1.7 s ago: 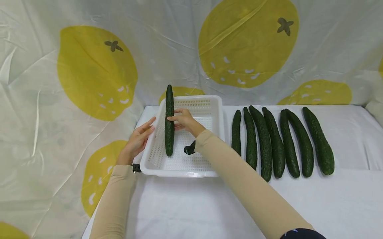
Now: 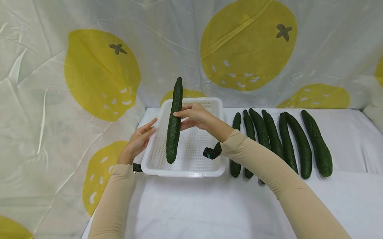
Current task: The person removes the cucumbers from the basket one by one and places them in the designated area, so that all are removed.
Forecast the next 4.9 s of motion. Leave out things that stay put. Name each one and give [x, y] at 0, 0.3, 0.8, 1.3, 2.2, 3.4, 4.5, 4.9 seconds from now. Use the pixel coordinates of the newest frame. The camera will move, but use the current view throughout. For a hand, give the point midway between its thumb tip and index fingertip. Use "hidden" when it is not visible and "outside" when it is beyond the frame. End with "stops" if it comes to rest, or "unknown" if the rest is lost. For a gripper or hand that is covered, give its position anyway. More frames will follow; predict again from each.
long dark green cucumber: [175, 120] [182, 117] [194, 117] [209, 120] [241, 125] [286, 133] [321, 134] [333, 138]
right hand: [169, 114] [177, 111] [192, 107] [208, 109] [241, 114] [284, 119] [317, 124] [330, 129]

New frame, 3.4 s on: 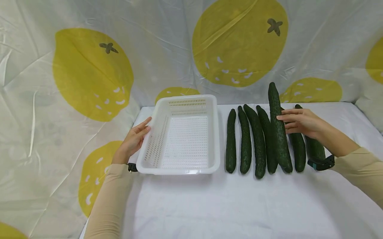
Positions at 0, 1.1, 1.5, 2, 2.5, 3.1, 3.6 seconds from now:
long dark green cucumber: [279, 127] [314, 128] [325, 131] [331, 134] [328, 138] stops
right hand: [278, 114] [309, 118] [322, 122] [326, 126] [326, 129] [325, 130] [329, 127]

